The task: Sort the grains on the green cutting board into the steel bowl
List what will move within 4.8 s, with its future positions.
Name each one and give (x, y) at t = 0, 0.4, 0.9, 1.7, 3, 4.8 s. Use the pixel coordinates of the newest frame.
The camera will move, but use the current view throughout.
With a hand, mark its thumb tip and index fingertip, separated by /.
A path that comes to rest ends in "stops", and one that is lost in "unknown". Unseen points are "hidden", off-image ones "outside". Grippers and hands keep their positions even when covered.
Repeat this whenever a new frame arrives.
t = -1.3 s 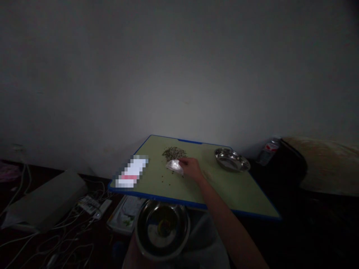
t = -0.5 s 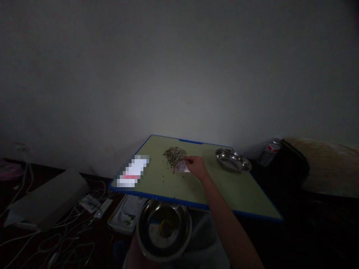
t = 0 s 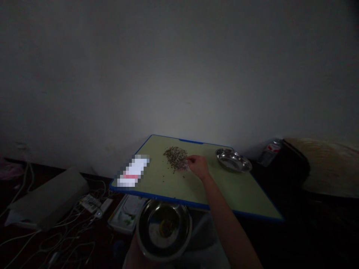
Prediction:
clear plastic scraper: (184, 164) (183, 164) (183, 165) (182, 166) (181, 164) (176, 163)
right hand: (189, 161)/(184, 160) (187, 161)/(183, 160) (187, 162)/(182, 161) (186, 162)/(181, 161) (185, 162)/(180, 160) (180, 163)/(176, 161)

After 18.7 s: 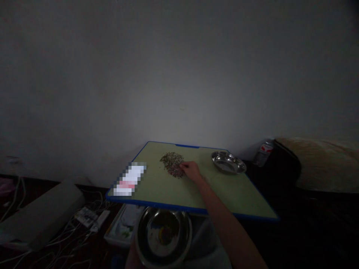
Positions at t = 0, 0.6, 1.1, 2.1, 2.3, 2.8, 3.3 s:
clear plastic scraper: (176, 170) (177, 171) (177, 171) (187, 166) (187, 168) (190, 170) (190, 172)
right hand: (181, 166)/(177, 168) (181, 167)/(178, 169) (181, 168)/(178, 169) (194, 167)/(190, 166) (194, 168)/(191, 166) (196, 167)/(191, 168) (196, 171)/(192, 172)

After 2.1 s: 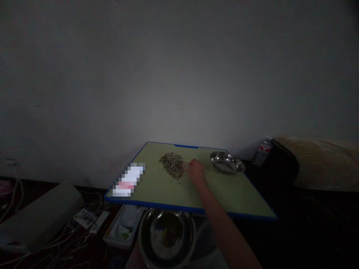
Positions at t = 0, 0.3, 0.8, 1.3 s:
left hand: (162, 241)/(153, 217) (160, 243)/(152, 220) (162, 234)/(155, 214) (161, 242)/(157, 222)

